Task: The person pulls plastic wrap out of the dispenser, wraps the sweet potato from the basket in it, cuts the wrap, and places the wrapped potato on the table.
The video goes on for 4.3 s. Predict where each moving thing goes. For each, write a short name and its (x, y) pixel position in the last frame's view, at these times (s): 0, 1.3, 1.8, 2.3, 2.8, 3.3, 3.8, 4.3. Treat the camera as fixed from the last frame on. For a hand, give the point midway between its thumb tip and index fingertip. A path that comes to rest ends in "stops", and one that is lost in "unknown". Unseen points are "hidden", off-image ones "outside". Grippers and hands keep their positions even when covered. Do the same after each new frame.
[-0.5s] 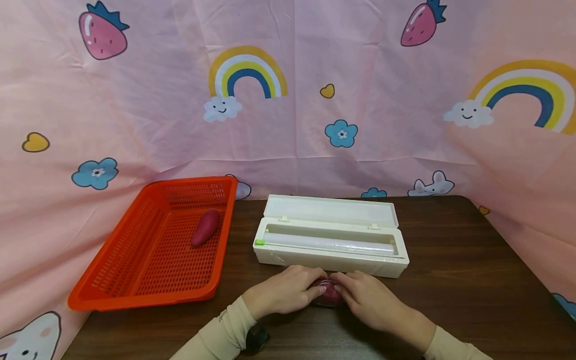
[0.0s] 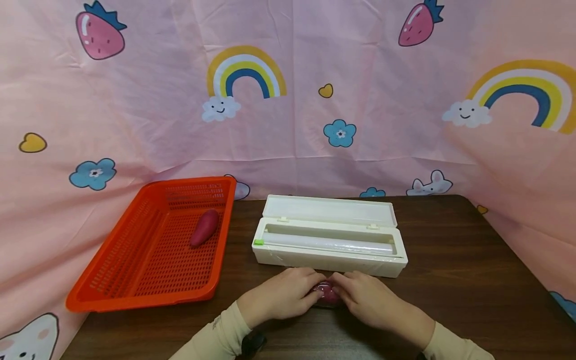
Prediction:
left hand: (316, 287) (315, 288) (315, 285) (314, 283) (315, 283) (317, 281) (297, 255) (252, 242)
right hand: (321, 286) (325, 280) (327, 290) (330, 284) (331, 284) (334, 282) (362, 262) (376, 255)

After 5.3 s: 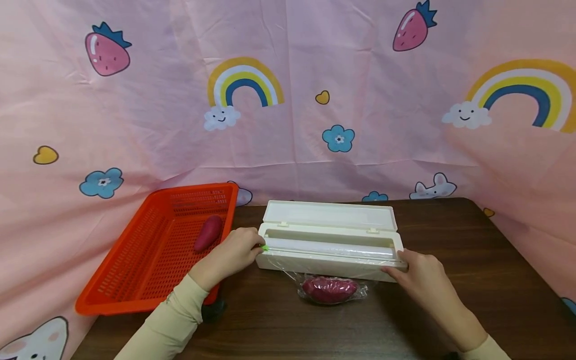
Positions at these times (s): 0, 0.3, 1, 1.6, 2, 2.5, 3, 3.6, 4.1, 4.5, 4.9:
left hand: (254, 249) (259, 250) (273, 250) (279, 250) (286, 251) (292, 251) (313, 253) (318, 253) (319, 253) (321, 253) (325, 251)

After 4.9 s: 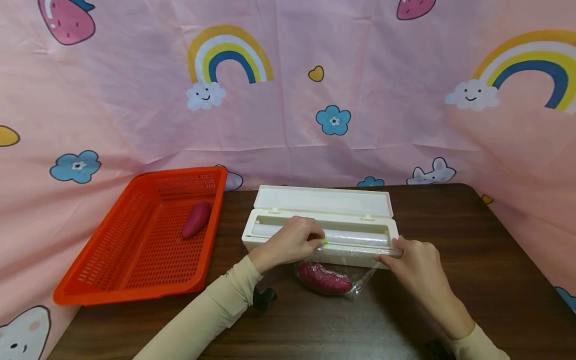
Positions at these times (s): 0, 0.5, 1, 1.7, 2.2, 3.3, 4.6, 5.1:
purple sweet potato: (325, 278) (325, 278) (325, 278) (325, 278) (325, 278) (368, 283) (364, 282) (353, 260)
left hand: (315, 242) (318, 243) (335, 247) (375, 250) (380, 248) (343, 280) (344, 282) (338, 267)
right hand: (377, 259) (376, 258) (375, 260) (379, 255) (381, 253) (375, 254) (368, 256) (364, 266)

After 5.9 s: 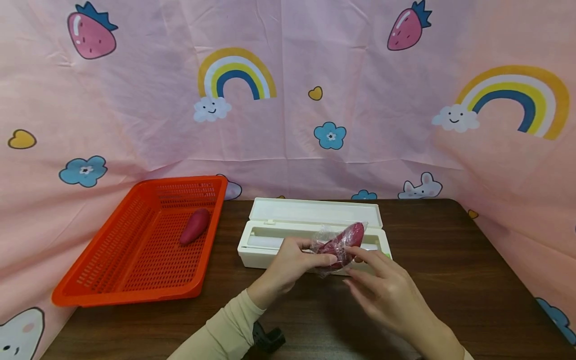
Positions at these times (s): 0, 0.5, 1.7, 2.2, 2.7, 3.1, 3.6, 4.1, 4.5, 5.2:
purple sweet potato: (340, 248) (336, 274) (329, 305) (333, 300) (332, 296) (308, 301) (199, 317) (185, 323) (184, 321) (182, 317)
left hand: (325, 257) (320, 280) (312, 310) (314, 304) (313, 303) (289, 309) (187, 332) (171, 337) (199, 315) (265, 248)
right hand: (336, 275) (329, 275) (310, 302) (314, 300) (311, 300) (307, 300) (318, 290) (321, 289) (334, 272) (341, 257)

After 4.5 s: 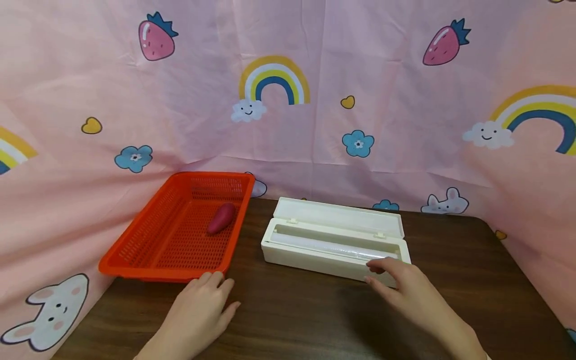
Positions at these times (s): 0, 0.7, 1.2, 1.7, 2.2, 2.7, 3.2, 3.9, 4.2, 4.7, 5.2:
clear plastic wrap: (334, 248) (334, 248) (339, 249) (338, 247) (338, 244) (340, 246) (339, 243) (340, 242) stops
left hand: (226, 297) (289, 244) (287, 243) (285, 241) (291, 242) (293, 244) (289, 236) stops
right hand: (354, 273) (362, 261) (364, 262) (369, 250) (372, 246) (375, 242) (375, 239) (375, 245) (377, 242) stops

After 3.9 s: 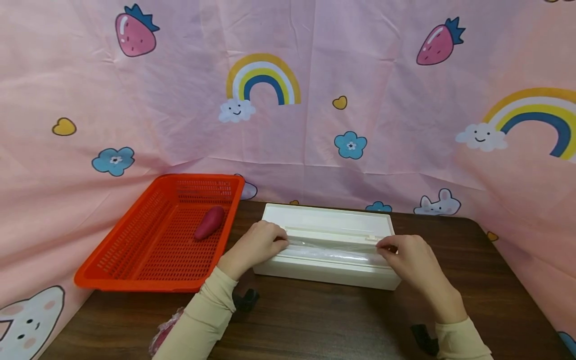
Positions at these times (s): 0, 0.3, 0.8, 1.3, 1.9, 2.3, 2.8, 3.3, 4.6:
clear plastic wrap: (332, 247) (333, 246) (332, 244) (334, 244) (335, 242) (336, 242) (337, 240) (337, 233) (340, 241)
left hand: (280, 243) (279, 242) (279, 240) (279, 240) (277, 239) (276, 238) (275, 236) (276, 228) (276, 239)
right hand: (368, 249) (370, 247) (371, 246) (373, 245) (376, 245) (379, 243) (381, 240) (385, 233) (391, 243)

